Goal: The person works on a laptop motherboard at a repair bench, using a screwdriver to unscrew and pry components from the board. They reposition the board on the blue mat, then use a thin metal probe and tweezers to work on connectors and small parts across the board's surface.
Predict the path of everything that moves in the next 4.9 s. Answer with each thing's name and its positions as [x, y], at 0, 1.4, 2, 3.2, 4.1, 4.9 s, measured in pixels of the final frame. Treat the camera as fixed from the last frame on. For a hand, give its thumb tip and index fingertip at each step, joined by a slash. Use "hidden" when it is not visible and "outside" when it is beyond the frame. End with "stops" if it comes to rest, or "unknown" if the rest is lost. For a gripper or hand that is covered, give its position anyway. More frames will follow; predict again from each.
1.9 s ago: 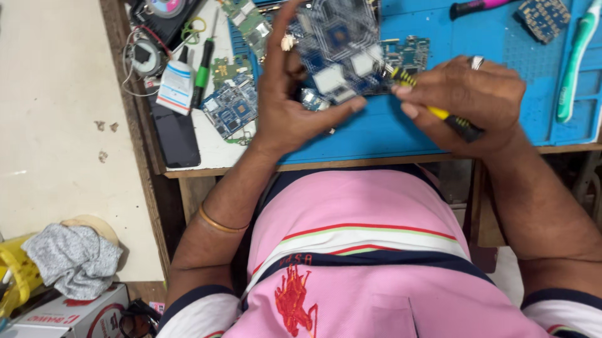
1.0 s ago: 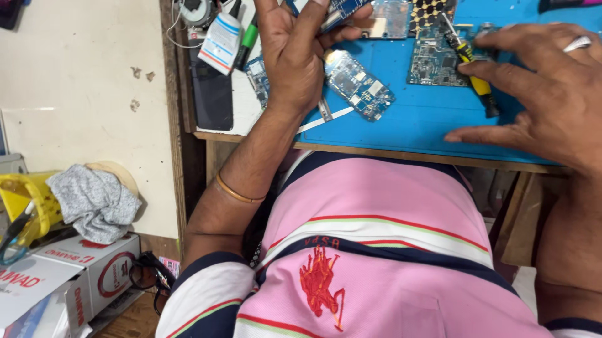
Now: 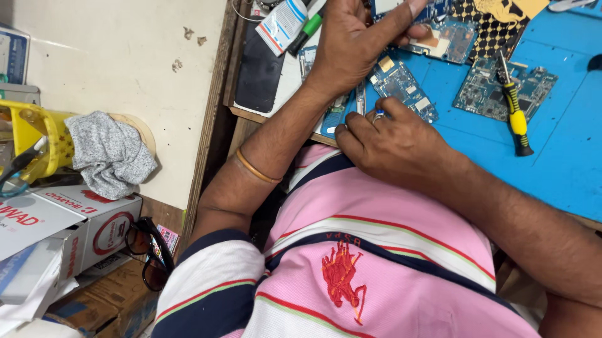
large blue L-shaped motherboard: [406, 8] [508, 99] [507, 98] [507, 100] [516, 104] [511, 105]
thin flat metal pry tool: [334, 130] [561, 125] [521, 107] [511, 105] [523, 110] [521, 107]
left hand: [411, 5]/outside [479, 127]/[494, 42] [480, 124]/[494, 39] [479, 124]/[492, 44] [486, 129]/[501, 52] [480, 128]/[494, 52]
right hand: [355, 142]/[351, 132] [566, 134]/[583, 134] [544, 124]/[549, 119] [534, 122]/[537, 119] [551, 124]/[553, 121] [548, 125]/[553, 120]

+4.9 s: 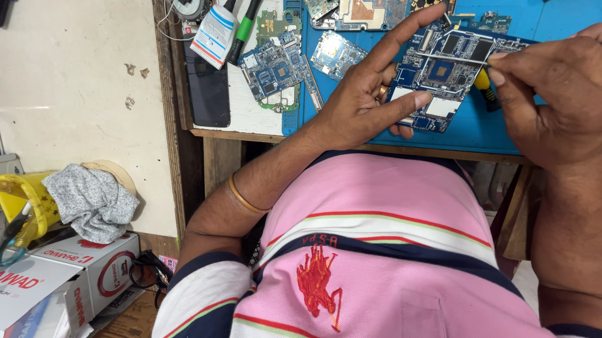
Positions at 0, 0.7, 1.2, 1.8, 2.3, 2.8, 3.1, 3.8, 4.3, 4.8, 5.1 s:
large blue L-shaped motherboard: [448, 69] [450, 69] [450, 72] [439, 63] [441, 63] [442, 95] [443, 99] [435, 83] [436, 79] stops
thin flat metal pry tool: [477, 62] [479, 61] [479, 65] [447, 72] [459, 68] [473, 73] [462, 78] [467, 60] [473, 68] [470, 72] [458, 73]
left hand: [424, 100]/[415, 17] [427, 100]/[420, 17] [428, 101]/[420, 19] [417, 94]/[411, 5] [422, 94]/[413, 7] [417, 118]/[433, 45] [417, 120]/[436, 51] [419, 109]/[418, 31] [419, 105]/[412, 26] stops
right hand: [501, 78]/[504, 73] [508, 73]/[507, 69] [506, 78]/[502, 70] [466, 88]/[459, 82] [485, 85]/[475, 75] [511, 83]/[492, 73] [493, 87]/[485, 79] [478, 88]/[483, 79] [483, 81]/[489, 74] [476, 87]/[484, 77] [470, 85]/[478, 77]

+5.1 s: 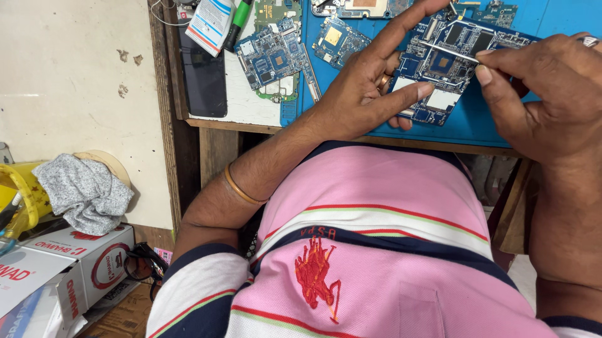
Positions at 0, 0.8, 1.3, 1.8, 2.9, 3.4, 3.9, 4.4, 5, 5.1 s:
large blue L-shaped motherboard: [449, 62] [448, 71] [450, 80] [446, 61] [455, 73] [459, 69] [464, 69] [464, 73] [465, 69] [468, 67]
thin flat metal pry tool: [469, 58] [469, 60] [466, 55] hidden [529, 78] [533, 79] [536, 79] [533, 89] [537, 76] [540, 75]
left hand: [431, 92]/[423, 5] [424, 100]/[430, 17] [422, 105]/[441, 27] [421, 92]/[415, 6] [409, 65]/[417, 36] [407, 58]/[419, 34] [410, 59]/[423, 33] [414, 66]/[424, 36] [411, 60]/[424, 31] [411, 58]/[425, 30]
right hand: [482, 71]/[491, 63] [485, 73]/[485, 64] [490, 63]/[485, 51] [590, 29]/[553, 26] [534, 34]/[526, 50] [536, 27]/[530, 49] [544, 31]/[535, 49] [548, 49]/[543, 51] [545, 29]/[537, 46] [546, 26]/[539, 46]

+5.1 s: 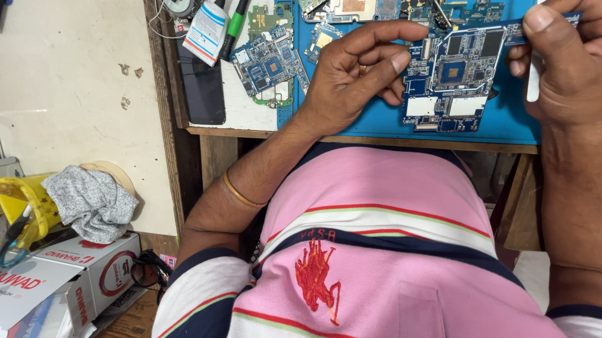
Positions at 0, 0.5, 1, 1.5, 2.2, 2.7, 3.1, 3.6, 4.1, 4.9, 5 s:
large blue L-shaped motherboard: [459, 70] [459, 69] [467, 66] [469, 65] [478, 79] [481, 70] [526, 46] [506, 53] [475, 68] [480, 64] [481, 64]
thin flat metal pry tool: [534, 75] [534, 80] [542, 77] [541, 88] [552, 109] [561, 84] outside [592, 69] [551, 83] [560, 66] [560, 66]
left hand: [399, 64]/[413, 36] [406, 68]/[415, 37] [409, 65]/[421, 29] [415, 66]/[415, 22] [420, 77]/[427, 47] [424, 74]/[430, 43] [415, 62]/[423, 34] [436, 91]/[436, 58] [426, 65]/[428, 34] [417, 67]/[426, 35] [416, 68]/[427, 37]
right hand: [537, 26]/[532, 45] [540, 35]/[536, 45] [553, 34]/[549, 38] [557, 39]/[552, 43] [564, 59]/[561, 64] [572, 36]/[557, 43] [596, 45]/[583, 34] outside/[595, 24] [564, 39]/[553, 49] [562, 14]/[550, 37] [563, 12]/[550, 38]

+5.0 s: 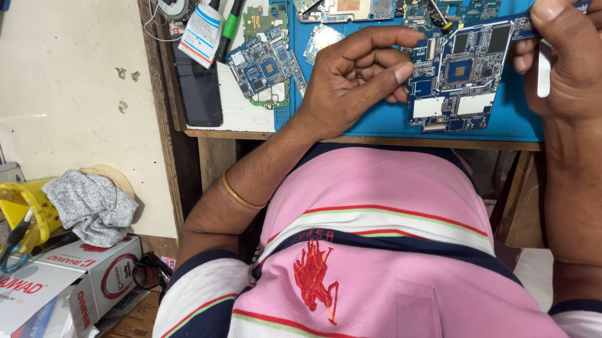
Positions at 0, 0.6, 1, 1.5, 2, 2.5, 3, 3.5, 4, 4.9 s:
large blue L-shaped motherboard: [465, 69] [468, 70] [466, 70] [463, 70] [465, 62] [451, 68] [452, 66] [455, 33] outside [442, 10]
thin flat metal pry tool: [544, 69] [548, 67] [545, 68] [542, 69] [543, 67] [529, 78] [531, 71] [549, 36] [537, 4] [433, 42]
left hand: [401, 75]/[410, 45] [399, 79]/[409, 40] [400, 77]/[409, 42] [401, 76]/[408, 41] [410, 83]/[413, 28] [407, 71]/[409, 34] [404, 69]/[407, 36] [395, 51]/[395, 2] [392, 43]/outside [398, 52]/outside
right hand: [545, 18]/[534, 43] [550, 17]/[537, 41] [542, 13]/[533, 41] [539, 16]/[531, 39] [544, 12]/[537, 32] [533, 26]/[528, 40] [531, 18]/[524, 37] [577, 11]/[548, 24] [516, 41]/[518, 22] [446, 52]/[449, 43]

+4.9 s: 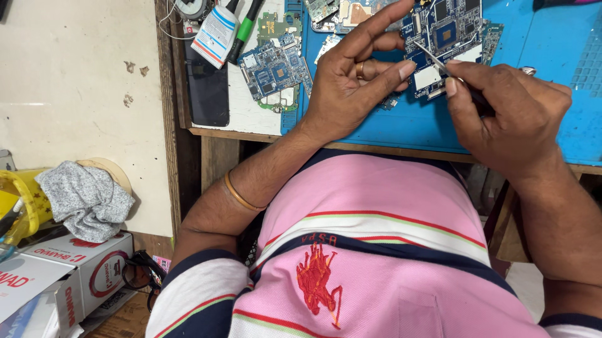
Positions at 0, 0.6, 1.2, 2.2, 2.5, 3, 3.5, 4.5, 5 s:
large blue L-shaped motherboard: [450, 37] [453, 35] [454, 49] [456, 58] [453, 65] [447, 68] [452, 62] [468, 56] [483, 46]
thin flat metal pry tool: [440, 65] [442, 61] [448, 58] [562, 10] hidden hidden hidden hidden hidden
left hand: [406, 71]/[397, 12] [407, 71]/[401, 15] [406, 71]/[409, 24] [402, 64]/[413, 30] [407, 65]/[410, 43] [407, 63]/[404, 47] [409, 68]/[405, 45] [415, 79]/[412, 37] [418, 79]/[424, 28]
right hand: [452, 75]/[455, 67] [449, 72]/[460, 66] [461, 70]/[468, 63] [534, 48]/[538, 42] [531, 50]/[537, 45] [523, 62]/[530, 53] [532, 44]/[537, 39] [556, 56]/[549, 50] [581, 49]/[555, 80]

